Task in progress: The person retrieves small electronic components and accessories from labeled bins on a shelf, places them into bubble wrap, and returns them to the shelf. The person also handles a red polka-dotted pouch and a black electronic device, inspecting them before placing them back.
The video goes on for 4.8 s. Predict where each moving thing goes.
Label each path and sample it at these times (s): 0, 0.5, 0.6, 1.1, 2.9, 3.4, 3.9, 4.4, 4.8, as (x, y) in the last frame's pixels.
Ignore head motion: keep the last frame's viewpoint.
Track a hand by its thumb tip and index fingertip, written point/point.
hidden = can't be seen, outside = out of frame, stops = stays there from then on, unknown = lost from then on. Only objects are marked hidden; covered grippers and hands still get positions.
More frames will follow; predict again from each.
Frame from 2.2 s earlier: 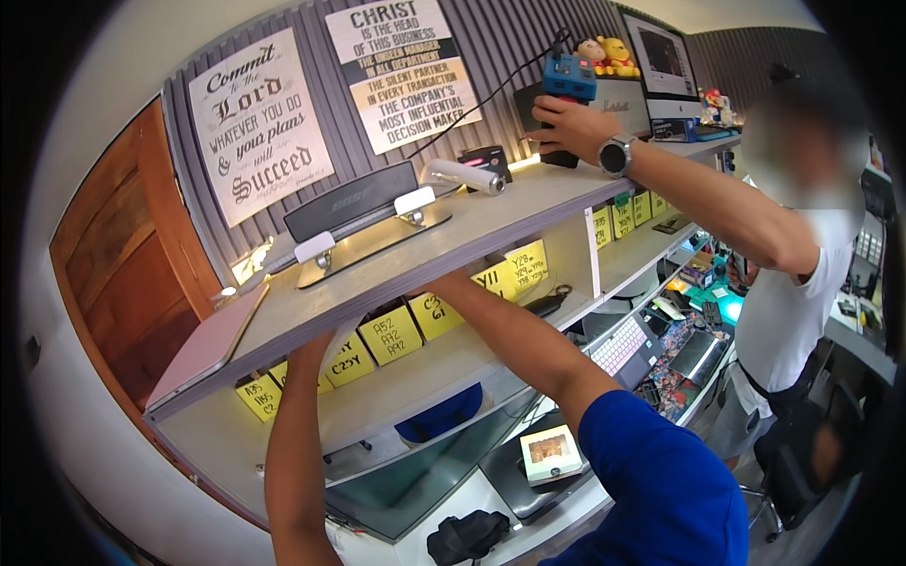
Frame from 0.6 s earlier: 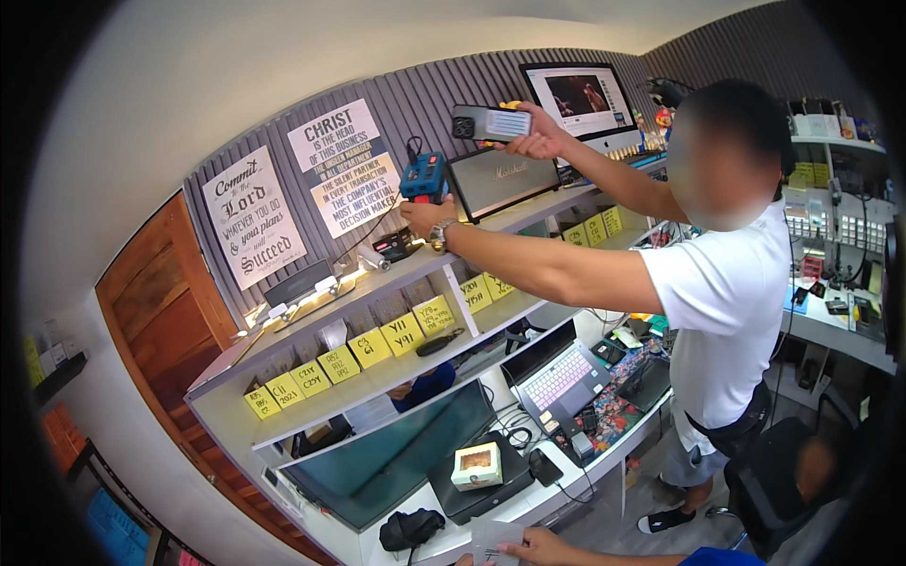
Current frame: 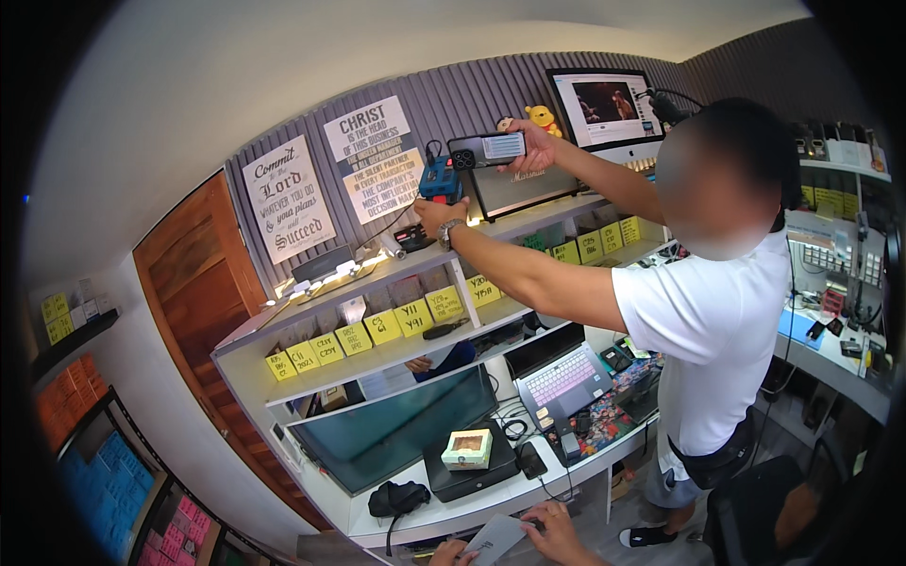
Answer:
flat grey plastic sleeve with black marking: (494, 539) (488, 550) (487, 551) (499, 552) (478, 555) (478, 558) (468, 553) (423, 539) (388, 542)
left hand: (471, 556)/(467, 545) (470, 562)/(463, 556) (470, 563)/(462, 556) (479, 565)/(469, 557) outside/(453, 560) outside/(452, 560) outside/(441, 558) (403, 554)/(403, 545) (374, 555)/(374, 547)
right hand: (526, 525)/(528, 514) (511, 545)/(513, 536) (508, 553)/(511, 541) (519, 543)/(523, 536) (497, 541)/(500, 530) (503, 541)/(508, 537) (489, 543)/(495, 536) (436, 531)/(444, 527) (398, 529)/(407, 526)

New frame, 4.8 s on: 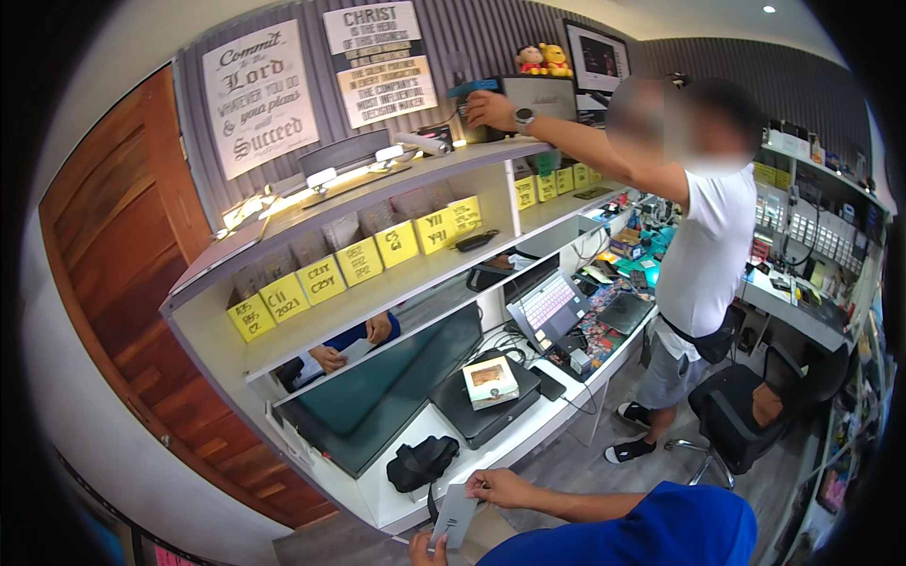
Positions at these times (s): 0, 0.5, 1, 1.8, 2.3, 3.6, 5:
flat grey plastic sleeve with black marking: (454, 516) (448, 522) (472, 496) (507, 456) (464, 476) (497, 472) (489, 480)
left hand: (442, 540)/(432, 531) (439, 546)/(431, 539) (456, 523)/(451, 515) (493, 482)/(484, 477) (451, 503)/(448, 496) (482, 491)/(476, 492) (473, 499)/(465, 496)
right hand: (468, 495)/(471, 488) (459, 500)/(458, 494) (485, 473)/(481, 466) (522, 433)/(521, 430) (485, 453)/(485, 449) (528, 451)/(523, 447) (512, 462)/(515, 457)

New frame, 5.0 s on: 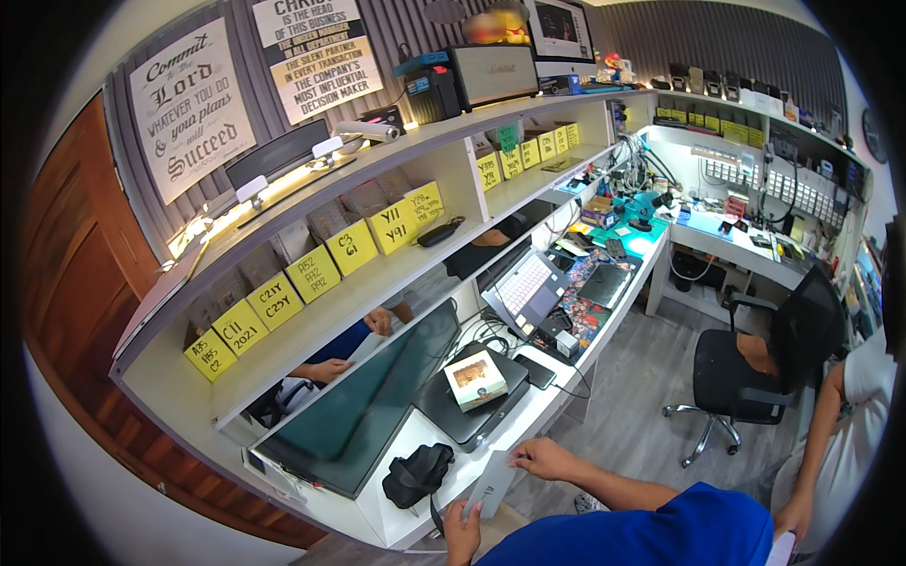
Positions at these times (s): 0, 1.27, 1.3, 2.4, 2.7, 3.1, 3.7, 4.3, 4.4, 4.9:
flat grey plastic sleeve with black marking: (490, 485) (489, 485) (488, 485) (492, 496) (494, 491) (501, 484) (499, 484) (501, 482) (500, 482) (518, 475)
left hand: (477, 507)/(469, 504) (472, 509)/(466, 499) (471, 510)/(465, 500) (478, 515)/(472, 518) (480, 508)/(476, 511) (484, 502)/(479, 504) (481, 505)/(473, 504) (479, 508)/(471, 499) (478, 507)/(474, 497) (495, 497)/(484, 486)
right hand: (511, 464)/(513, 458) (508, 470)/(508, 460) (508, 471)/(508, 461) (518, 483)/(513, 475) (520, 476)/(514, 469) (526, 471)/(522, 463) (528, 471)/(523, 463) (532, 467)/(527, 458) (532, 466)/(527, 457) (548, 463)/(543, 455)

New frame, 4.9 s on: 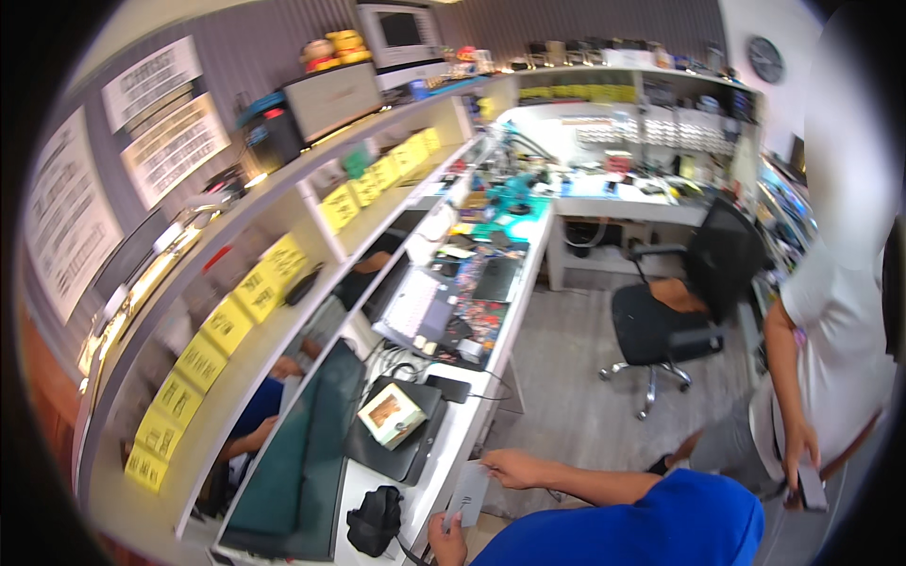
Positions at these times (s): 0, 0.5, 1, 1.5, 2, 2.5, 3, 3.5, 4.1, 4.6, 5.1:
flat grey plastic sleeve with black marking: (467, 494) (452, 506) (478, 476) (483, 449) (482, 453) (452, 504) (444, 536) (444, 532) (449, 509) (442, 513) (451, 524)
left hand: (455, 521)/(442, 513) (445, 529)/(438, 523) (456, 497)/(452, 497) (463, 471)/(460, 470) (466, 479)/(459, 478) (441, 528)/(432, 523) (443, 558)/(430, 553) (440, 558)/(432, 554) (444, 537)/(433, 530) (442, 537)/(409, 529) (450, 520)/(444, 516)
right hand: (489, 476)/(482, 469) (475, 479)/(469, 475) (507, 457)/(498, 452) (517, 428)/(511, 424) (507, 434)/(503, 429) (466, 486)/(463, 477) (445, 523)/(444, 513) (448, 515)/(447, 504) (455, 489)/(454, 480) (450, 489)/(452, 484) (454, 509)/(447, 500)

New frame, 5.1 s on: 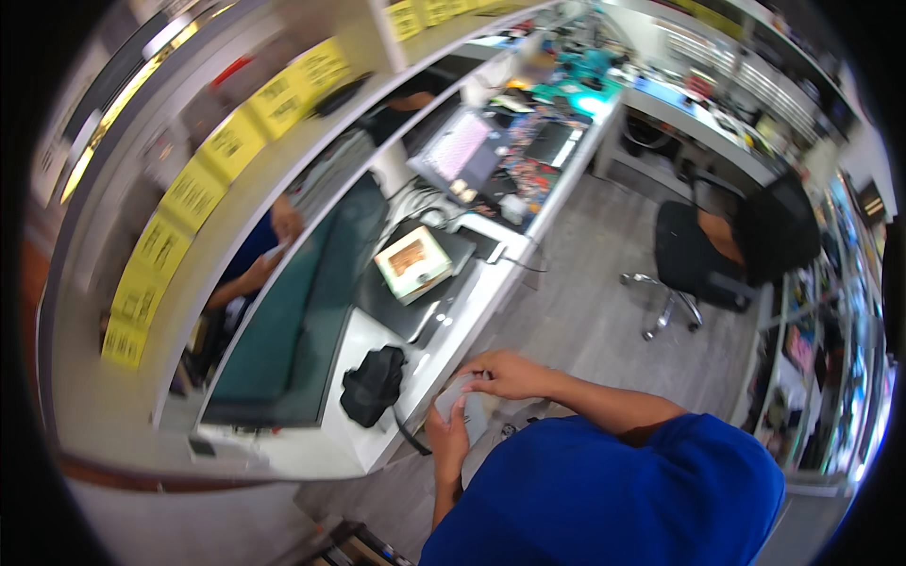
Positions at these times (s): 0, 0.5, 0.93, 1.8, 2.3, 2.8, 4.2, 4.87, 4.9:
flat grey plastic sleeve with black marking: (460, 405) (517, 346) (619, 266) (781, 350) (808, 348) (821, 300) hidden hidden hidden
left hand: (460, 399)/(453, 393) (520, 339)/(510, 339) (609, 261)/(600, 266) (782, 344)/(782, 340) (807, 344)/(806, 341) (818, 292)/(818, 289) (744, 354)/(734, 360) (694, 410)/(688, 412) (692, 415)/(687, 417)
right hand: (469, 388)/(463, 375) (532, 333)/(526, 327) (638, 256)/(631, 252) (789, 361)/(787, 361) (816, 355)/(814, 355) (827, 298)/(824, 297) (747, 311)/(744, 312) (690, 350)/(684, 349) (687, 348)/(682, 347)

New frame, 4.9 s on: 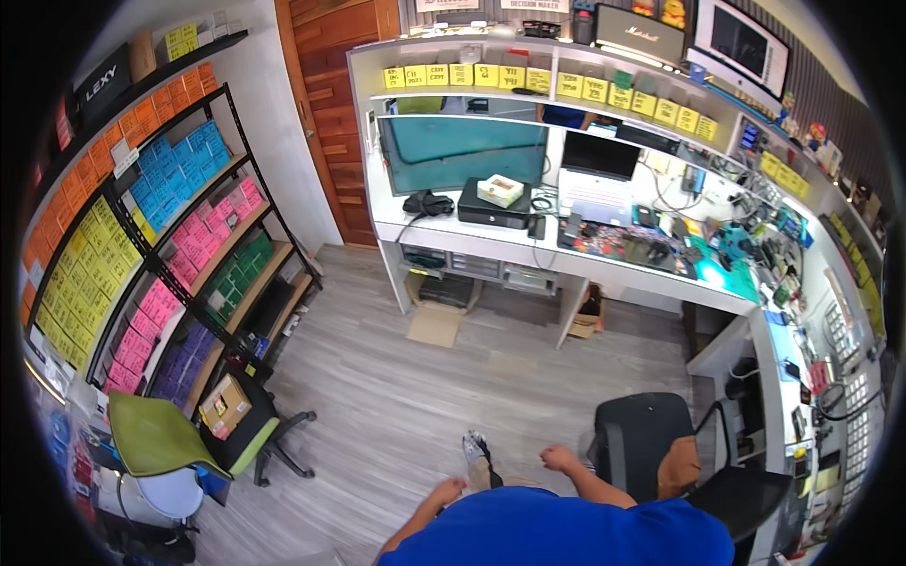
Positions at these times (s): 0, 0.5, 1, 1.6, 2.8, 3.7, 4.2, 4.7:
stack of bubble-wrapped phone parts: hidden hidden hidden hidden (460, 144) (447, 126) (462, 145) (471, 150)
bubble-wrapped phone part: hidden hidden hidden hidden (463, 149) (482, 137) (468, 153) (479, 154)
left hand: (466, 477)/(464, 481) (388, 389)/(382, 395) (444, 105)/(443, 91) (485, 60)/(481, 56) (449, 156)/(459, 163) (441, 137)/(450, 139) (456, 148)/(461, 151) (467, 149)/(474, 152)
right hand: (538, 460)/(539, 460) (494, 313)/(500, 316) (485, 95)/(492, 93) (515, 211)/(516, 214) (464, 150)/(472, 147) (484, 137)/(484, 138) (466, 154)/(471, 157) (477, 154)/(477, 161)

